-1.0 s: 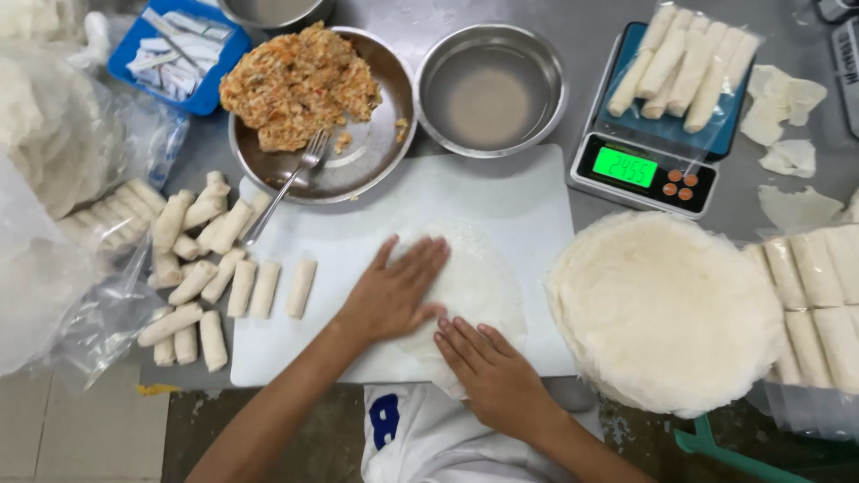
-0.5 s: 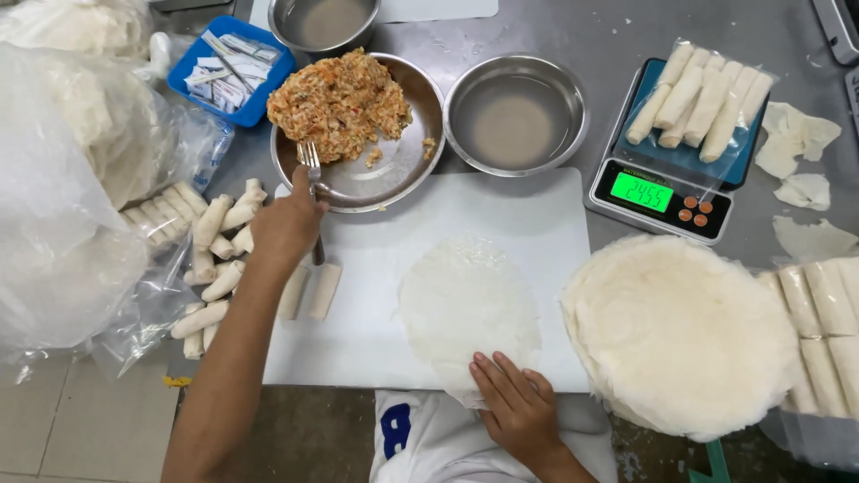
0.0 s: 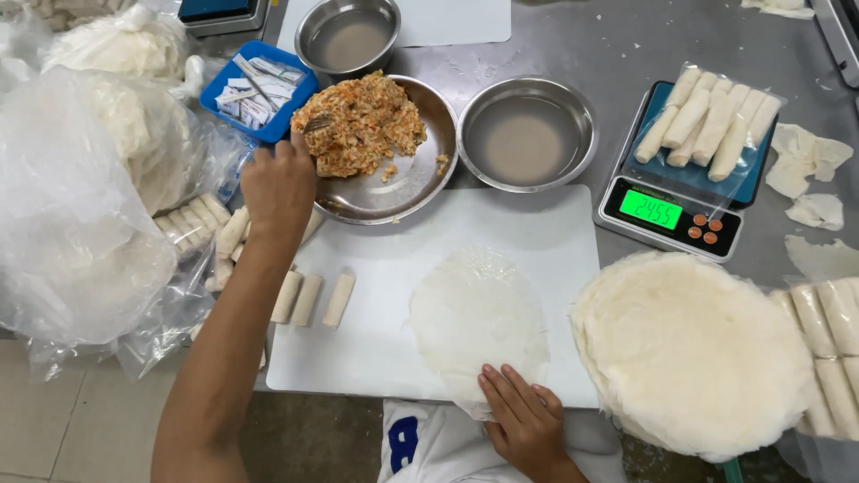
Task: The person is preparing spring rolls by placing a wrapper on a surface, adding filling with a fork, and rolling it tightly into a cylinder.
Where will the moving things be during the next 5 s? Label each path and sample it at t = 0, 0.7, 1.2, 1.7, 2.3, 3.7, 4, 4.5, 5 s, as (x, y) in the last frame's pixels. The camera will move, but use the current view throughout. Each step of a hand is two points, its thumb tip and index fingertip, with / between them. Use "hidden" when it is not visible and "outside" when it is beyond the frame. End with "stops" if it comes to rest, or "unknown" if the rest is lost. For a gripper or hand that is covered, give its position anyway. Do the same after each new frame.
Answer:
metal fork: (303, 134) (385, 248) (426, 355) (431, 330) (336, 209) stops
thin spring roll wrapper: (478, 326) (478, 326) (478, 326) (478, 326) (463, 299) (470, 311) stops
scoop of orange filling: hidden (438, 251) (471, 357) (464, 346) stops
left hand: (291, 157)/(293, 132) (353, 261)/(383, 249) (395, 360)/(422, 347) (391, 330)/(426, 325) (404, 263)/(405, 259) (434, 348)/(429, 326) (422, 338)/(407, 314) (421, 345)/(411, 323) (429, 334)/(422, 322)
right hand: (487, 413)/(479, 378) (501, 408)/(486, 389) (496, 396)/(483, 391) (497, 392)/(480, 390) (489, 311)/(493, 283) (504, 420)/(523, 390) (517, 441)/(520, 453) (566, 470)/(547, 411) outside

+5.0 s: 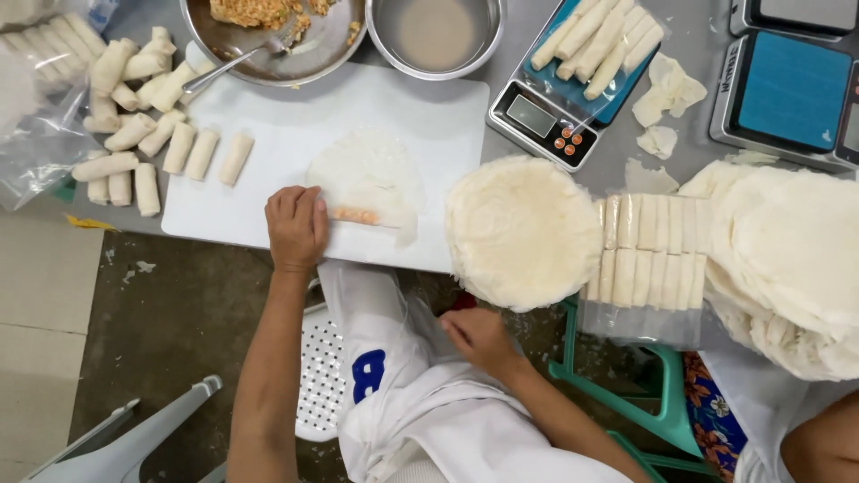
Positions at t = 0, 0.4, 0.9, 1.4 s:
right hand: (442, 325)/(439, 324) (472, 262)/(478, 244) (465, 257)/(472, 239) (467, 250)/(472, 234)

